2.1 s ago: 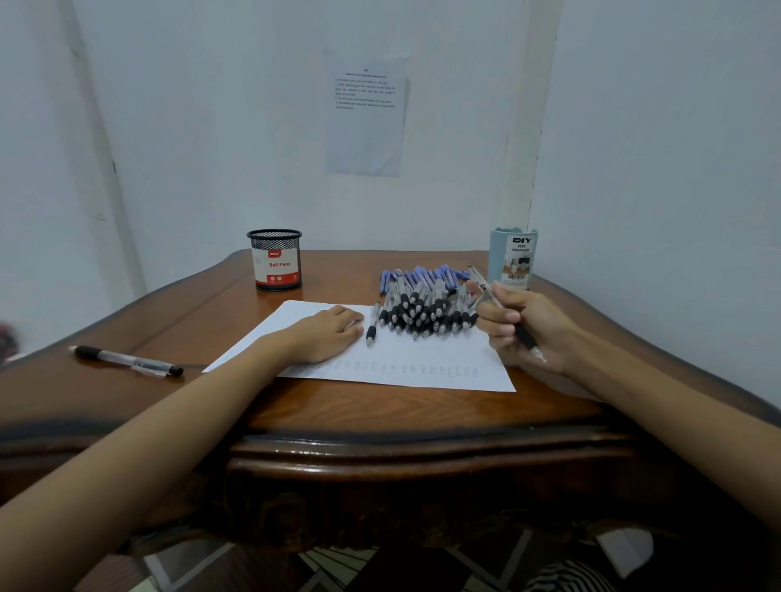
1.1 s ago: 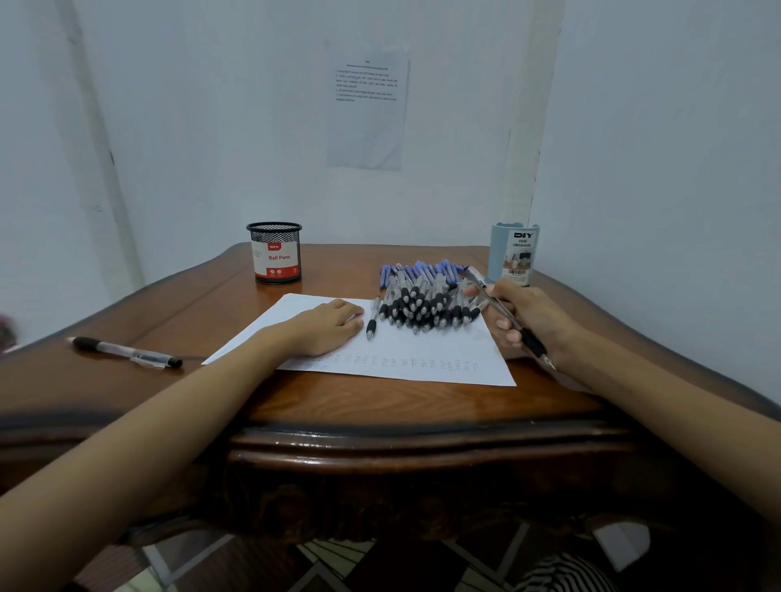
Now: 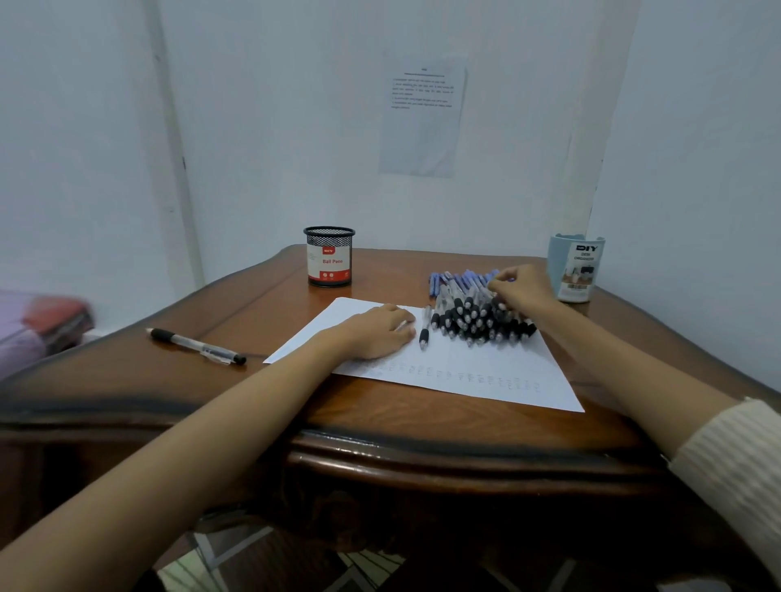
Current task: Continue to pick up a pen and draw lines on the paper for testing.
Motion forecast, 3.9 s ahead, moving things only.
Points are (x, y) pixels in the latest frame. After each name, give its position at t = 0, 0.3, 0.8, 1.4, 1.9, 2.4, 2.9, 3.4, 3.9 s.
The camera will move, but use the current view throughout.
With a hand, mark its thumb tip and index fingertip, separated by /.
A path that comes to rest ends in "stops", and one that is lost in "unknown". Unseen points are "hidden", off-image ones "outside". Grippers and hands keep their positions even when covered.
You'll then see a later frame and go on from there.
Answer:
clear pen with black grip: (196, 347) (196, 347) (190, 348) (317, 266) (555, 309) (569, 316) (567, 314) (575, 325) (575, 323)
left hand: (415, 325)/(415, 316) (381, 303)/(375, 300) (138, 338)/(147, 329) (183, 329)/(188, 316) (399, 315)/(389, 314) (401, 321)/(398, 312) stops
right hand: (493, 283)/(494, 292) (444, 261)/(438, 266) (183, 357)/(211, 354) (332, 247)/(332, 245) (554, 274)/(563, 266) (545, 300)/(549, 293) (553, 296)/(520, 306) (523, 318)/(553, 347) (532, 337)/(566, 343)

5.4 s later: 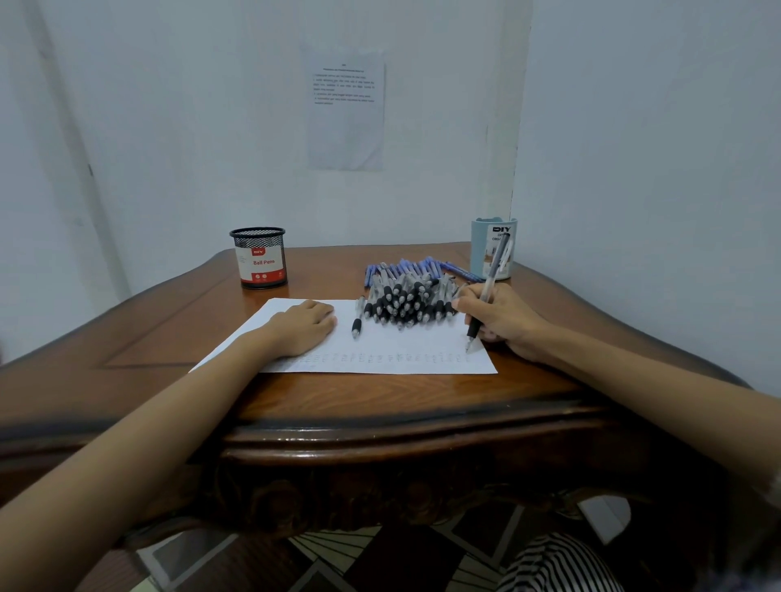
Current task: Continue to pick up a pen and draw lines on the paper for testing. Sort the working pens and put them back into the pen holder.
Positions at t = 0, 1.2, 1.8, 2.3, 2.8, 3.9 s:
clear pen with black grip: (487, 293) (497, 310) (450, 289) (467, 297) (485, 305) (485, 305)
black mesh pen holder: (260, 258) (260, 258) (260, 258) (260, 258) (260, 258) (241, 246)
light blue desk organizer cup: (493, 249) (493, 249) (493, 249) (493, 249) (483, 245) (456, 228)
left hand: (334, 315)/(333, 305) (334, 315)/(333, 305) (338, 312)/(336, 306) (365, 301)/(361, 298) (290, 249)/(272, 206) (256, 239)/(219, 234)
right hand: (450, 301)/(476, 313) (475, 273)/(455, 280) (440, 280)/(435, 285) (424, 277)/(433, 277) (461, 234)/(475, 214) (443, 229)/(476, 212)

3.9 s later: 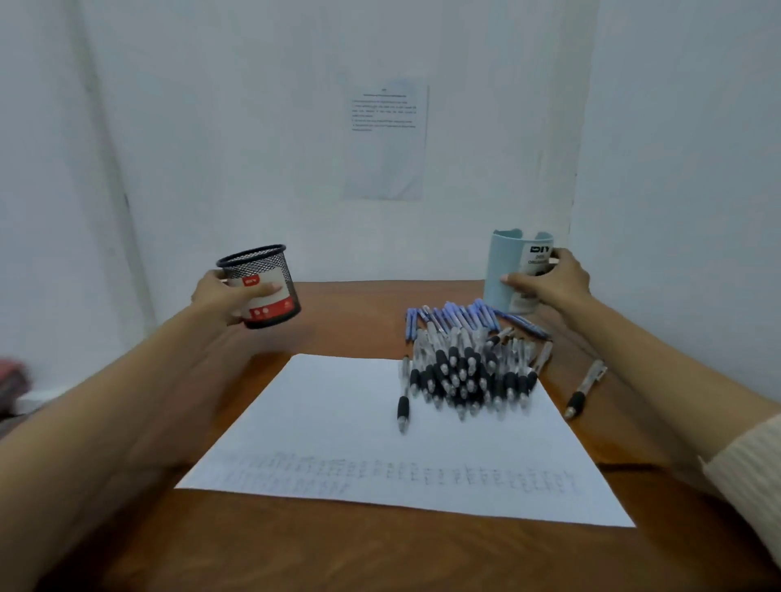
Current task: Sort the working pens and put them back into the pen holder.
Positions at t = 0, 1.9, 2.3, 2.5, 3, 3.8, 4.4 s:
black mesh pen holder: (261, 287) (88, 392) stops
light blue desk organizer cup: (517, 272) (326, 373) stops
bunch of blue pens: (453, 317) (453, 317) (453, 317) (452, 318) (429, 325) (399, 326) (400, 328)
left hand: (277, 284)/(237, 275) (361, 214)/(361, 217) unknown
right hand: (502, 274)/(542, 253) (483, 261)/(503, 265) (471, 292)/(499, 296) (467, 304)/(498, 300) (401, 302)/(433, 310) (378, 325)/(385, 311) (380, 331)/(393, 308)

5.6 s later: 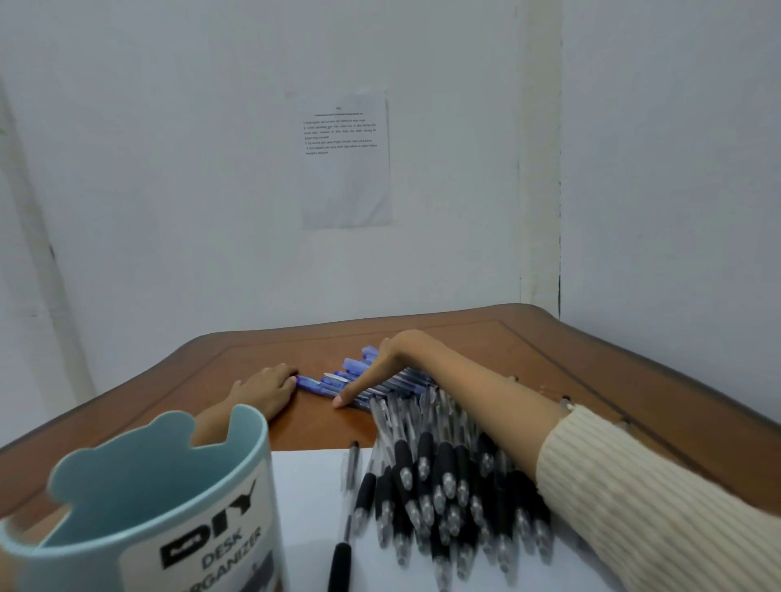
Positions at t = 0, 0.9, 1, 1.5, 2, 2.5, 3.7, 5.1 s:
bunch of blue pens: (366, 382) (407, 350) (415, 348) (404, 339) (398, 289) (328, 169) (115, 355) (112, 453)
left hand: (293, 373)/(296, 368) (322, 377)/(322, 361) (322, 377)/(322, 362) (322, 377)/(324, 361) (249, 319)/(276, 326) outside/(199, 404) outside/(221, 488) outside/(225, 488)
right hand: (339, 395)/(355, 352) (407, 371)/(413, 356) (417, 370)/(423, 358) (406, 355)/(407, 360) (390, 317)/(387, 314) (304, 214)/(299, 201) (72, 363)/(72, 332) (137, 180)/(76, 245)

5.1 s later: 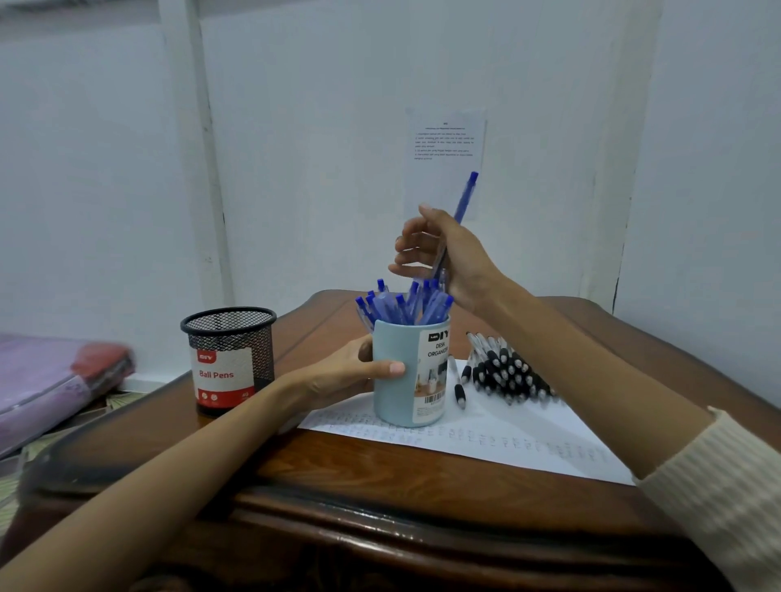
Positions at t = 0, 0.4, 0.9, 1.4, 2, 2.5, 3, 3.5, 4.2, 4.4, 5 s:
light blue desk organizer cup: (411, 370) (411, 370) (411, 370) (408, 367) (414, 355) (483, 278) (508, 297) (515, 301) stops
bunch of blue pens: (408, 308) (408, 308) (407, 306) (403, 305) (410, 296) (486, 237) (508, 261) (517, 266) stops
bunch of black-grip pens: (536, 382) (536, 382) (536, 382) (536, 382) (536, 382) (536, 382) (536, 382) (536, 382) (536, 382) (536, 382) (564, 375)
left hand: (407, 377)/(420, 341) (408, 378)/(420, 343) (408, 372)/(412, 337) (391, 351)/(398, 336) (388, 323)/(401, 321) (427, 310)/(427, 306) (441, 333)/(438, 325) (440, 335)/(437, 328) (441, 314)/(438, 323) (448, 323)/(433, 338) (496, 326)/(465, 346)
right hand: (413, 209)/(400, 234) (402, 231)/(389, 229) (428, 263)/(413, 261) (409, 379)/(409, 319) (412, 366)/(419, 316) (472, 286)/(491, 261) (498, 301)/(517, 278) (507, 308)/(515, 294) (562, 312)/(585, 314) (589, 332)/(616, 337) (545, 329)/(565, 341)

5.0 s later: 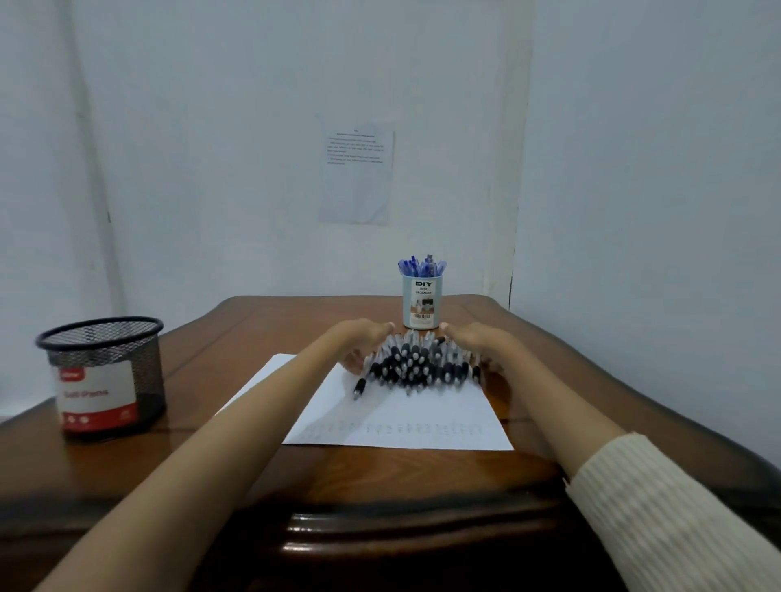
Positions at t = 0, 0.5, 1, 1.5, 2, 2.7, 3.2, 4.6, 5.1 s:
bunch of black-grip pens: (403, 361) (394, 358) (402, 353) (415, 353) (420, 354) (402, 348) (381, 337) (263, 257) outside
bunch of black-grip pens: (453, 363) (447, 360) (459, 354) (469, 352) (478, 350) (455, 344) (483, 314) (384, 284) (176, 215)
left hand: (396, 323)/(371, 343) (427, 336)/(381, 350) (432, 342)/(385, 344) (444, 341)/(413, 337) (452, 363)/(411, 339) (415, 354)/(403, 341) (398, 350)/(388, 350) (314, 257)/(307, 262) (93, 202)/(62, 203)
right hand: (439, 323)/(459, 333) (406, 347)/(432, 329) (439, 342)/(451, 336) (451, 342)/(467, 334) (457, 347)/(467, 340) (435, 357)/(449, 336) (461, 317)/(472, 298) (370, 261)/(376, 271) (162, 186)/(206, 199)

